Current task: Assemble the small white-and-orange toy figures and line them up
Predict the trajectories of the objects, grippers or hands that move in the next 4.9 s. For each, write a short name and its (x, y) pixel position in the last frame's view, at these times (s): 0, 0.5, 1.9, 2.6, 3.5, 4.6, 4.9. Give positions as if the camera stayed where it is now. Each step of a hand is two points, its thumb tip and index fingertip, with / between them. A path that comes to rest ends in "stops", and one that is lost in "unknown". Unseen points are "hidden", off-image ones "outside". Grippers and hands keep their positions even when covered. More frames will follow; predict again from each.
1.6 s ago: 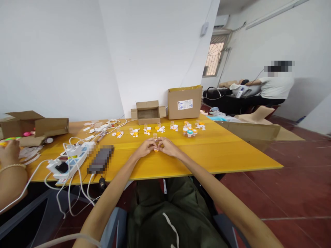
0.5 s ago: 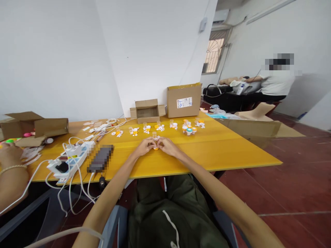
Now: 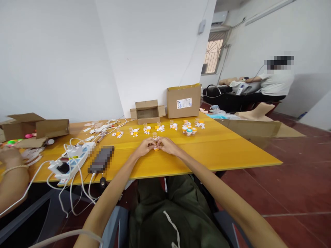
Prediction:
right hand: (156, 148)/(156, 150) (156, 148)/(156, 149) (157, 148)/(156, 149) (158, 147)/(154, 150) (158, 150)/(154, 150) (159, 150)/(154, 148) (165, 144)/(160, 142)

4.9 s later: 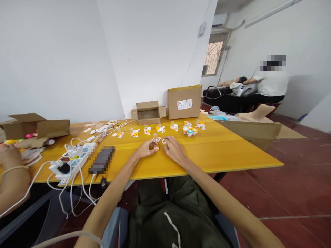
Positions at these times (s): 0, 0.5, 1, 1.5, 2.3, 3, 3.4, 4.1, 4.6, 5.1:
round white toy cap: (164, 141) (164, 141) (165, 144) (167, 143) (157, 141) hidden hidden hidden (167, 143) (166, 141)
right hand: (166, 145)/(160, 143) (164, 145)/(162, 143) (166, 146)/(165, 147) (165, 144)/(163, 144) (159, 144)/(153, 144) (158, 147)/(152, 146) (159, 148)/(152, 147) (162, 145)/(157, 145) (166, 146)/(161, 143) (163, 141)/(162, 142)

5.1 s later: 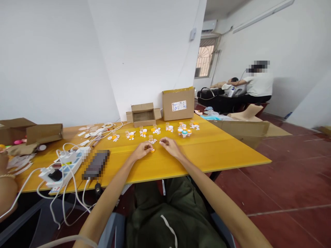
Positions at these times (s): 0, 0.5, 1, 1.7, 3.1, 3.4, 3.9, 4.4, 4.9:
round white toy cap: (162, 143) (163, 140) (160, 142) (160, 142) (157, 144) (156, 144) (154, 145) (152, 148) (152, 148)
right hand: (159, 143)/(158, 143) (163, 137)/(163, 140) (160, 140)/(162, 143) (160, 140)/(162, 143) (156, 146)/(156, 147) (156, 143)/(157, 146) (153, 146)/(153, 148) (151, 150)/(151, 150) (150, 150)/(149, 150)

